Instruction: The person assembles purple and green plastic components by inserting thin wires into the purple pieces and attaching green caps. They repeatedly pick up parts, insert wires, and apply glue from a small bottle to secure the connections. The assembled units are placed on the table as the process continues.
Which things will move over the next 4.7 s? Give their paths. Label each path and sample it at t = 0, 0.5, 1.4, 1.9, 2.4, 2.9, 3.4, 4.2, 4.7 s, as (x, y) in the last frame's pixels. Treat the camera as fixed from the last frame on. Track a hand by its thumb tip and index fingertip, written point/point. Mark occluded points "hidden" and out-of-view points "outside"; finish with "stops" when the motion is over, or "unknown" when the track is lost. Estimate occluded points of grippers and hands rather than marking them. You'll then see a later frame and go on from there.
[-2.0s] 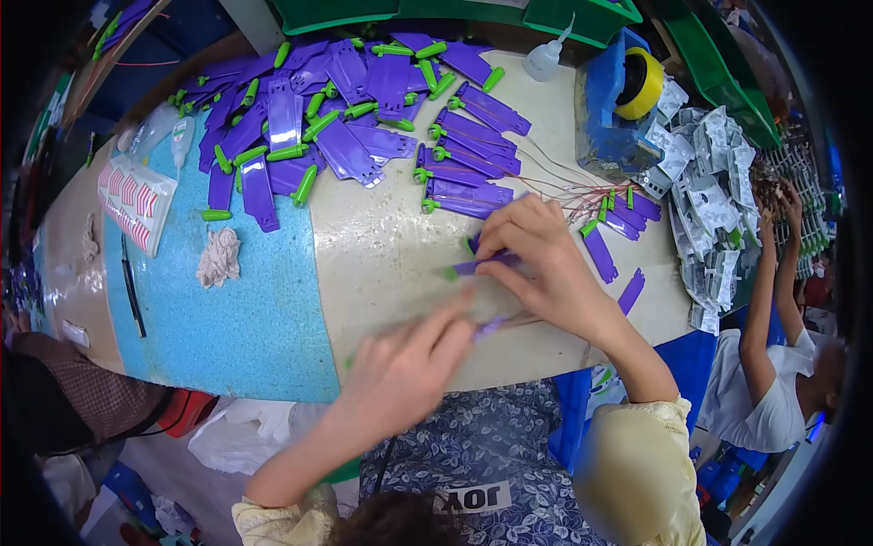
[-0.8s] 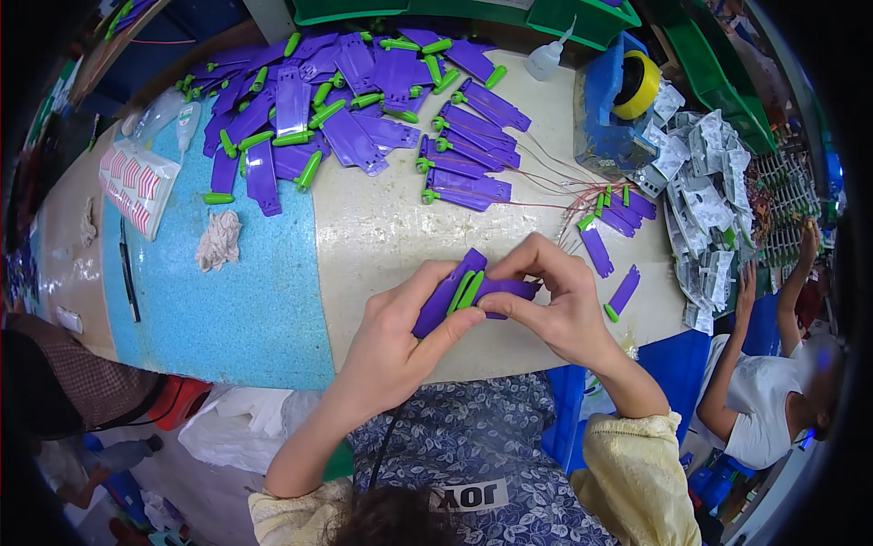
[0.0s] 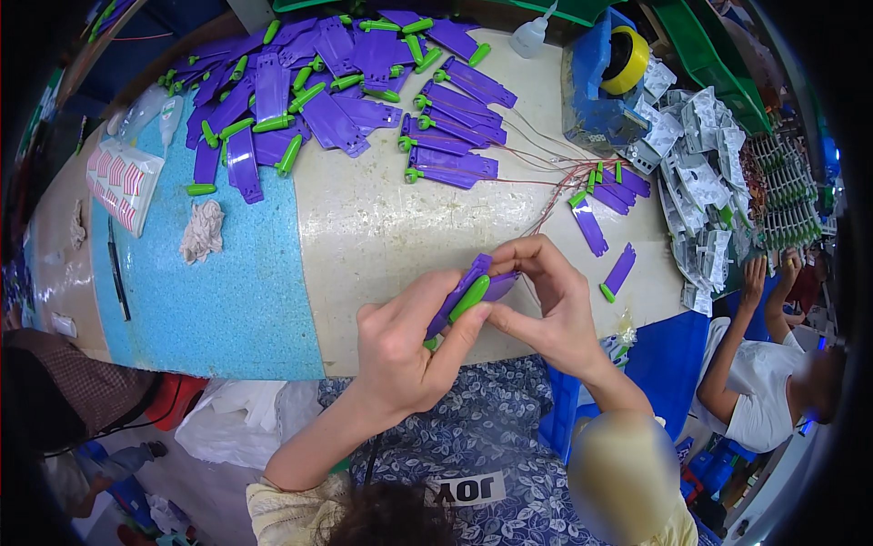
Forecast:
stack of wired purple wings with green tips: (450, 303) (466, 299) (425, 302) (387, 293) (398, 325) (410, 307) (405, 328) (394, 320) (379, 297)
narrow purple cover with green tip: (588, 225) (588, 225) (588, 225) (597, 222) (586, 219) (584, 201) (589, 201) (452, 224) (434, 230)
purple wing base with wire: (452, 168) (452, 168) (452, 168) (452, 168) (452, 168) (452, 168) (452, 168) (452, 168) (440, 241)
left hand: (480, 302)/(465, 278) (493, 310)/(488, 287) (433, 265)/(437, 276) (398, 294)/(392, 279) (431, 331)/(436, 310) (443, 309)/(442, 291) (429, 333)/(439, 311) (421, 327)/(424, 306) (404, 303)/(412, 279)
right hand: (482, 301)/(494, 265) (523, 290)/(532, 262) (522, 269)/(521, 252) (584, 249)/(597, 230) (587, 246)/(593, 225) (585, 229)/(580, 205) (585, 223)/(589, 191) (462, 207)/(457, 189) (462, 232)/(448, 176)

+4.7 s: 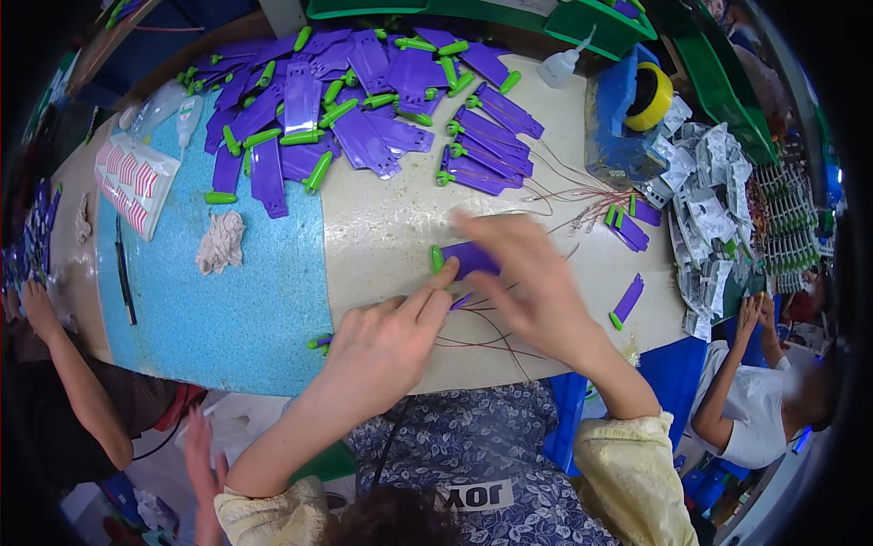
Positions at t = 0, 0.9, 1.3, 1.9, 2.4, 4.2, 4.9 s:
stack of wired purple wings with green tips: (402, 319) (458, 308) (479, 316) (444, 213) (404, 343) (445, 310) (426, 319)
narrow purple cover with green tip: (467, 259) (509, 306) hidden hidden hidden hidden hidden
narrow purple cover with green tip: (628, 300) (628, 300) (628, 300) (628, 300) (631, 279) (504, 309) hidden
purple wing base with wire: (467, 268) (506, 300) hidden hidden hidden hidden hidden
purple wing base with wire: (476, 175) (476, 175) (476, 175) (485, 186) (477, 246) (503, 303) hidden
left hand: (426, 326)/(436, 303) (492, 319)/(484, 281) (503, 311)/(497, 308) (452, 222)/(436, 204) (446, 349)/(446, 332) (478, 328)/(472, 290) (458, 299)/(455, 304)
right hand: (487, 260)/(480, 207) (528, 315)/(534, 286) (568, 316)/(581, 270) (506, 244)/(520, 213) (623, 292)/(628, 280) (519, 310)/(529, 292) (509, 313)/(520, 306)

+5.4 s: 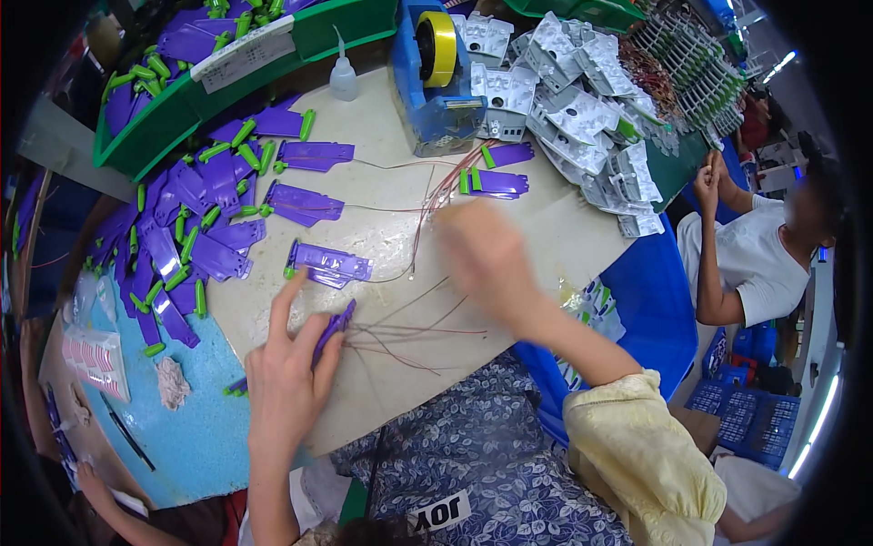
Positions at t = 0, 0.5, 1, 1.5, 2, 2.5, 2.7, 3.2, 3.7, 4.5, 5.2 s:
stack of wired purple wings with green tips: (325, 339) (324, 398) (292, 392) (311, 376) (343, 368) (324, 370) (320, 351) (302, 349) (279, 381) (323, 369) (338, 371)
narrow purple cover with green tip: (491, 186) (432, 242) (339, 317) (351, 337) (362, 349) hidden hidden hidden hidden hidden hidden
narrow purple cover with green tip: (502, 180) (502, 180) (502, 180) (502, 180) (502, 180) (502, 180) (502, 180) (497, 198) (353, 295) (366, 341) (379, 348)
purple wing base with wire: (329, 263) (329, 263) (346, 322) (355, 331) (364, 343) hidden hidden hidden hidden hidden hidden
purple wing base with wire: (304, 205) (304, 205) (304, 205) (304, 205) (304, 205) (304, 205) (304, 205) (369, 291) (364, 301) (369, 332) (381, 340)
left hand: (336, 336)/(325, 320) (351, 391)/(339, 369) (338, 379)/(329, 360) (352, 353)/(330, 328) (370, 365)/(360, 335) (340, 348)/(345, 352) (339, 348)/(330, 342) (352, 350)/(340, 331) (350, 360)/(340, 341) (370, 360)/(345, 323) (387, 367)/(359, 328)
right hand: (454, 234)/(448, 213) (452, 245)/(447, 229) (353, 322)/(345, 295) (355, 351)/(364, 310) (389, 334)/(383, 310) (370, 367)/(368, 359) (334, 227)/(331, 196) (511, 201)/(513, 186) (367, 290)/(357, 269) (376, 342)/(374, 309) (392, 353)/(398, 331)

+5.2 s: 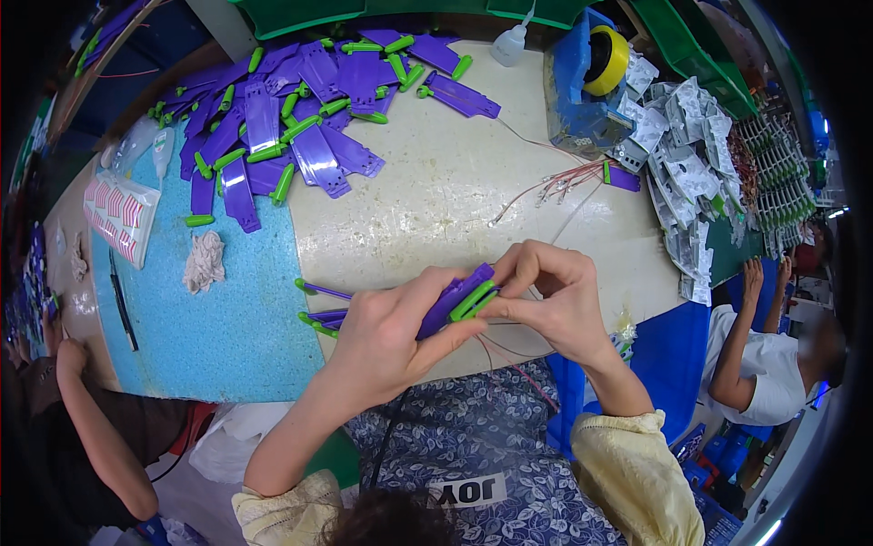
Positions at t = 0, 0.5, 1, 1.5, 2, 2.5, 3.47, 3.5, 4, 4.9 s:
stack of wired purple wings with green tips: (423, 311) (413, 309) (435, 300) (425, 297) (362, 309) (368, 261) (327, 301) (335, 302) (409, 261) (409, 261)
narrow purple cover with green tip: (480, 302) (474, 287) (460, 289) hidden hidden hidden hidden hidden hidden hidden
narrow purple cover with green tip: (622, 177) (622, 177) (622, 177) (622, 177) (622, 177) (622, 177) (448, 226) (450, 213) (553, 258) (518, 284)
purple wing base with wire: (461, 97) (461, 97) (461, 97) (461, 97) (436, 130) (447, 216) (444, 236) (452, 211) (550, 255) (516, 280)
left hand: (476, 323)/(464, 275) (456, 303)/(444, 275) (468, 304)/(457, 304) (460, 275)/(450, 299) (431, 311)/(422, 294) (430, 272)/(418, 251) (435, 320)/(430, 300) (441, 321)/(436, 300) (522, 288)/(522, 247) (500, 290)/(495, 275)
right hand: (482, 312)/(498, 292) (476, 306)/(487, 275) (550, 258)/(558, 248) (498, 371)/(515, 358) (453, 154)/(467, 116) (612, 235)/(620, 207) (444, 216)/(440, 196) (446, 209)/(446, 188) (528, 277)/(548, 254) (534, 285)/(541, 261)

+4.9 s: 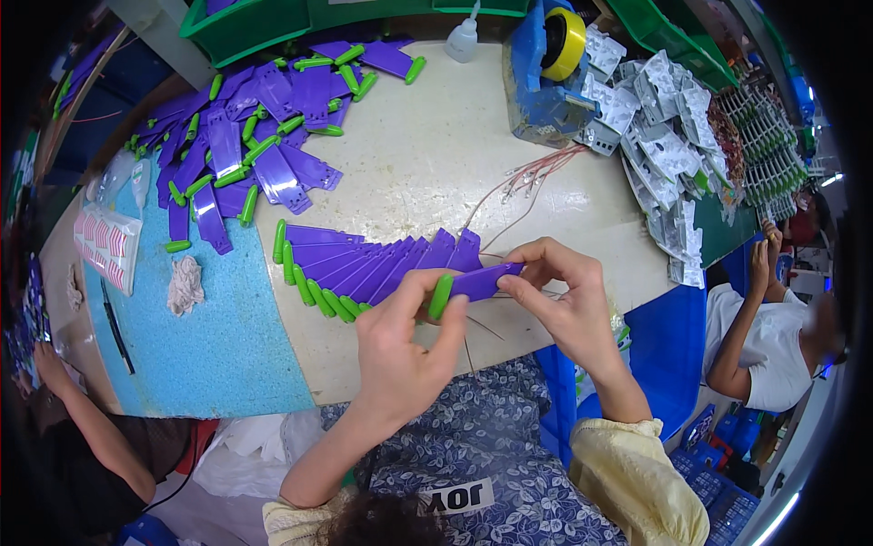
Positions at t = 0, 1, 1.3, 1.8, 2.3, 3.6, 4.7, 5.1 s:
stack of wired purple wings with green tips: (371, 270) (371, 270) (371, 270) (371, 270) (370, 298) (343, 237) (73, 82) (93, 66)
narrow purple cover with green tip: (477, 285) (474, 319) (484, 311) (505, 284) (431, 278) hidden hidden hidden
purple wing base with wire: (480, 280) (476, 315) (486, 308) (506, 280) (429, 274) hidden hidden hidden
left hand: (463, 292)/(457, 277) (480, 325)/(473, 305) (488, 335)/(479, 299) (433, 327)/(420, 273) (351, 347)/(334, 292) (441, 307)/(325, 190) unknown
right hand: (503, 284)/(508, 258) (504, 316)/(502, 285) (503, 308)/(501, 286) (520, 284)/(516, 258) (442, 284)/(435, 230) (389, 320)/(355, 217) (382, 198)/(374, 179) (322, 133)/(335, 112)

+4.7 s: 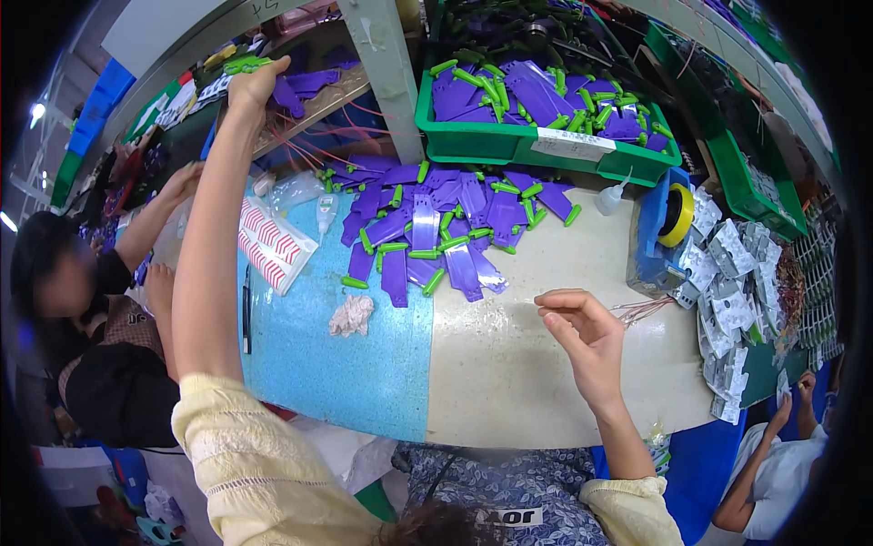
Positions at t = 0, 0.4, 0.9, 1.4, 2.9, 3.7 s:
stack of wired purple wings with green tips: (266, 79) (299, 81) (285, 86) stops
bunch of unwired purple wing bases: hidden (505, 220) (469, 338) (415, 343) (448, 342) (456, 307)
unwired purple wing with green tip: (484, 266) (484, 266) (484, 266) (467, 269) hidden hidden
left hand: (277, 62)/(260, 74) (306, 31)/(270, 35) (466, 309)/(464, 284) (421, 307)/(443, 309) (458, 314)/(477, 314) (479, 294)/(484, 298)
right hand: (544, 317)/(541, 302) (501, 246)/(514, 234) (504, 355)/(506, 313) (474, 307)/(493, 295) (500, 364)/(506, 329) (520, 213)/(546, 214)

